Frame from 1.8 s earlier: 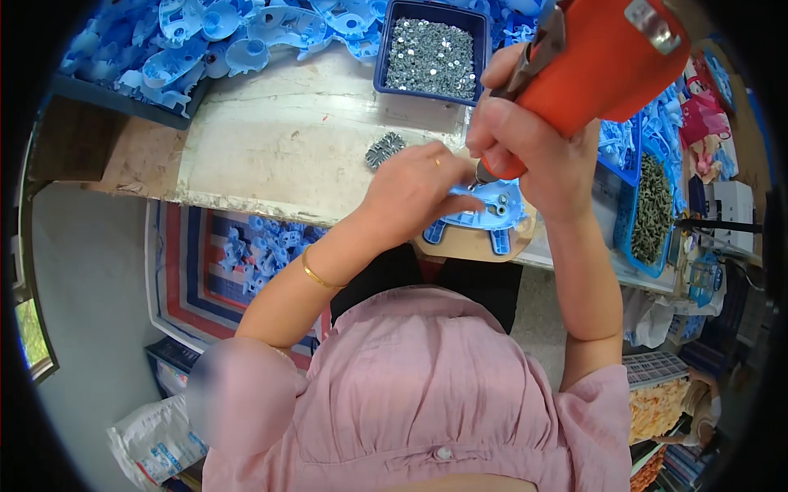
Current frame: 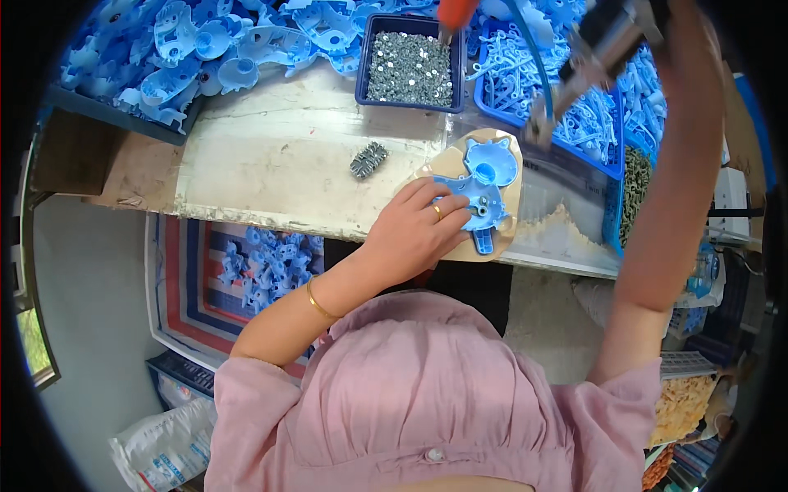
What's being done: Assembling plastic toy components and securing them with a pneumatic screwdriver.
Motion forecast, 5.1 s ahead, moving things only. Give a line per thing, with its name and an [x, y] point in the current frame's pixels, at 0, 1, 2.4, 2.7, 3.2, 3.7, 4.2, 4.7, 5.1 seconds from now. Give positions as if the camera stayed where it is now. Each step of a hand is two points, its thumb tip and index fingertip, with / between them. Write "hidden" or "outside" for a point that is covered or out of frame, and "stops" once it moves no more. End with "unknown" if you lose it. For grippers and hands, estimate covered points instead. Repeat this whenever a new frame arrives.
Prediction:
black pneumatic screwdriver with blue hose: hidden [615, 128] [534, 9] stops
blue toy cat shell: hidden hidden hidden hidden hidden hidden [259, 50] [263, 53] [322, 84]
small blue toy leg: hidden hidden [560, 199] [544, 216] [486, 225] [481, 226] [482, 231] [483, 237] [484, 242]
small blue toy leg: hidden hidden hidden hidden [637, 83] [656, 100] [430, 214] [418, 215] [419, 224]
left hand: [460, 236]/[462, 219] [463, 234]/[464, 224] [525, 243]/[559, 224] [510, 262]/[541, 240] [476, 268]/[493, 245] [468, 269]/[479, 251] [392, 207]/[394, 197] [274, 69]/[282, 54] [316, 115]/[323, 97]

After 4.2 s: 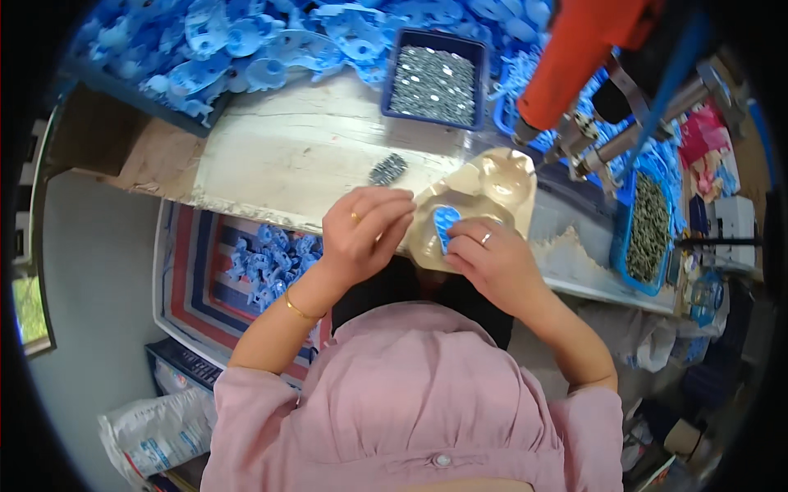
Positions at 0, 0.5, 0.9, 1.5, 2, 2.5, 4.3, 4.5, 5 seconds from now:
blue toy cat shell: [295, 52] [297, 54] [356, 93] [474, 211] [481, 213] [487, 220] [474, 210] stops
small blue toy leg: [446, 228] [429, 227] [431, 243] stops
thin blue plastic lever: hidden hidden hidden hidden hidden hidden [510, 231] [514, 233] [495, 243]
small metal spring: hidden hidden hidden hidden hidden hidden [639, 247] [565, 237] [513, 247]
left hand: [410, 217]/[413, 208] [305, 71]/[313, 58] [345, 121]/[354, 104] [436, 253]/[441, 184] [441, 248]/[451, 185] [443, 246]/[468, 199] [508, 228]/[511, 229] [516, 240]/[515, 226] [500, 251]/[499, 227]
right hand: [454, 263]/[457, 253] [434, 258]/[433, 249] [477, 194]/[480, 155] [469, 251]/[455, 227] [475, 253]/[459, 225] [615, 160]/[621, 150] [646, 244]/[644, 237] [573, 239]/[570, 228] [517, 247]/[519, 238]

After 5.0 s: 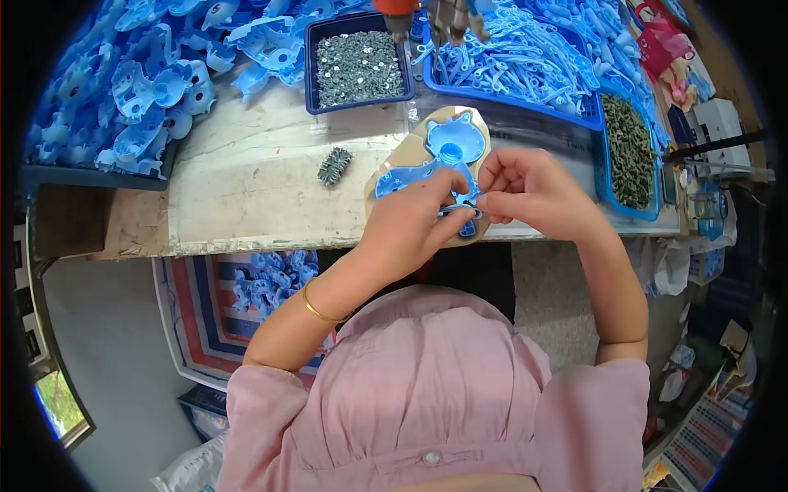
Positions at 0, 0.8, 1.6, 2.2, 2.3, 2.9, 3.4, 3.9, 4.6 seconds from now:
orange power screwdriver: [396, 10] [396, 10] [396, 10] [396, 10] [396, 10] outside outside [444, 5] [447, 16]
thin blue plastic lever: [458, 207] [426, 194] stops
small metal spring: [475, 207] [452, 191] stops
left hand: [466, 213]/[458, 189] [411, 207]/[405, 168] [410, 199]/[407, 182] [411, 182]/[396, 170] [382, 137]/[366, 133] [368, 77]/[360, 73] [375, 97]/[364, 97] [417, 168]/[408, 154] [414, 177]/[406, 165]
right hand: [481, 205]/[482, 195] [460, 187]/[461, 169] [462, 192]/[458, 179] [381, 61]/[384, 19] outside outside [358, 10]/outside [378, 56]/[370, 26] [376, 64]/[371, 32]

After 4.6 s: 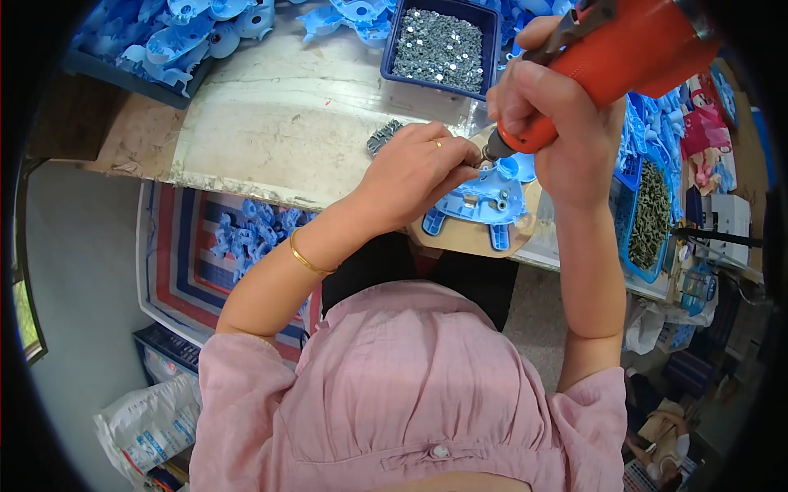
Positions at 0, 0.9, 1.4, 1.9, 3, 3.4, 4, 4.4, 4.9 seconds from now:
orange power screwdriver: [606, 64] [559, 85] [557, 90] [567, 87] outside stops
black pneumatic screwdriver with blue hose: [599, 51] [599, 51] [599, 51] [599, 51] [599, 51] [634, 88] [678, 155] [687, 112] outside
blue toy cat shell: [483, 197] [478, 195] [477, 196] [476, 197] [482, 193] [490, 188] [486, 181] [488, 187] [254, 263]
left hand: [473, 178]/[469, 164] [460, 215]/[469, 144] [457, 213]/[466, 148] [457, 212]/[465, 146] [452, 204]/[442, 153] [481, 233]/[489, 211] [482, 229]/[489, 215] [478, 228]/[486, 218] [256, 300]/[250, 248]
right hand: [524, 67]/[521, 32] [476, 117]/[473, 91] [469, 124]/[471, 106] [477, 119]/[478, 85] [711, 115]/[678, 59] unknown

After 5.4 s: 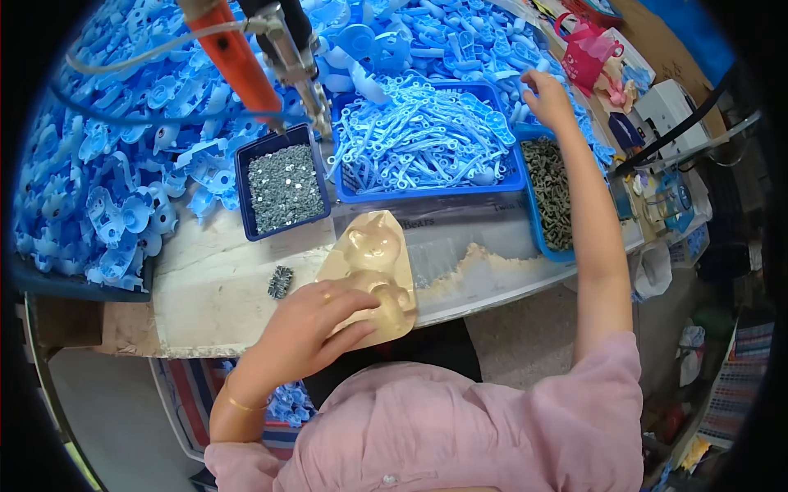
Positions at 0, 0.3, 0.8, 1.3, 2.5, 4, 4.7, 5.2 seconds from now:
blue toy cat shell: hidden hidden hidden hidden hidden [345, 277] [367, 281] [370, 288]
small blue toy leg: hidden hidden [505, 132] [421, 258] [328, 309] [325, 332] [325, 332] hidden
left hand: [369, 333]/[372, 308] [436, 322]/[435, 309] [446, 315]/[446, 305] [417, 269]/[424, 237] [348, 333]/[347, 317] [302, 332]/[267, 295] [343, 330]/[321, 280] [358, 324]/[349, 280]
right hand: [524, 92]/[521, 78] [508, 93]/[506, 84] [510, 140]/[511, 126] [494, 110]/[494, 103] [412, 326]/[407, 320] [375, 318]/[337, 315] [392, 313]/[360, 300] [449, 156]/[448, 143]

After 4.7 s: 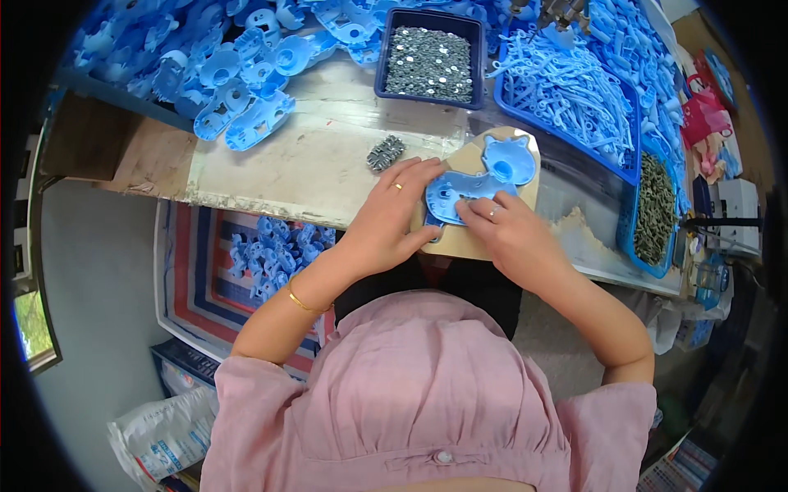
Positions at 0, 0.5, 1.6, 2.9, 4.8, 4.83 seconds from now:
thin blue plastic lever: hidden hidden [508, 203] [503, 220] [473, 202] [473, 202]
small metal spring: hidden hidden hidden [523, 222] [498, 210] [498, 210]
left hand: [434, 232]/[443, 168] [460, 230]/[479, 180] [517, 213]/[514, 210] [517, 229]/[511, 217] [440, 79]/[431, 73] [448, 80]/[440, 73]
right hand: [491, 235]/[465, 208] [600, 123]/[604, 112] [656, 182]/[662, 183] [530, 221]/[524, 213] outside outside

